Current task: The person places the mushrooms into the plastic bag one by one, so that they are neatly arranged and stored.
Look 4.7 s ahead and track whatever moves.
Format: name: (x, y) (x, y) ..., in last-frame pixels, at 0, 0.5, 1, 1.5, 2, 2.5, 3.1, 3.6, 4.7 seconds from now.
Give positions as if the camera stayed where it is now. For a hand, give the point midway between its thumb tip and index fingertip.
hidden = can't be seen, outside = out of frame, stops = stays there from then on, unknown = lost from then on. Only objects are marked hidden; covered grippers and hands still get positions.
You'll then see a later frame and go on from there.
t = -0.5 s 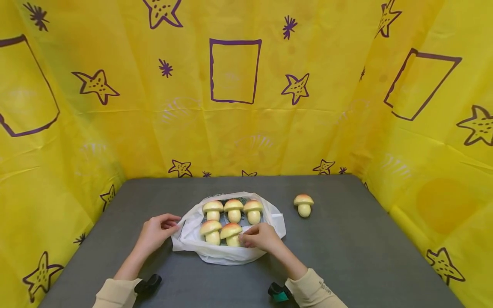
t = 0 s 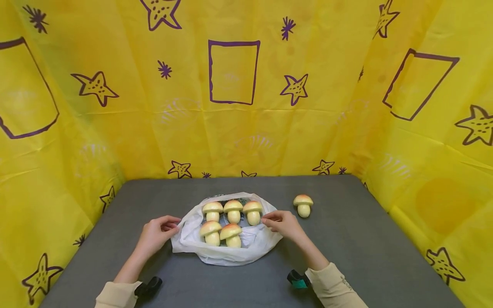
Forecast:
right hand: (261, 222) (284, 206) (298, 201) (307, 201) (310, 209) (302, 212) (299, 210) (301, 211) (297, 213)

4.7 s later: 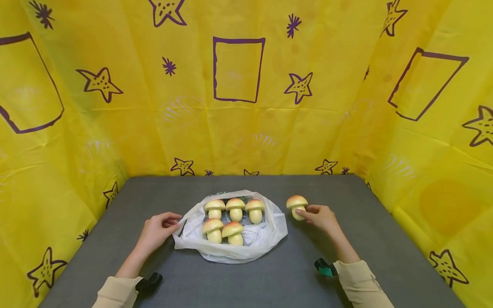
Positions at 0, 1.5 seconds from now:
yellow mushroom with orange-tinted cap: (297, 206) (263, 226)
right hand: (299, 213) (264, 236)

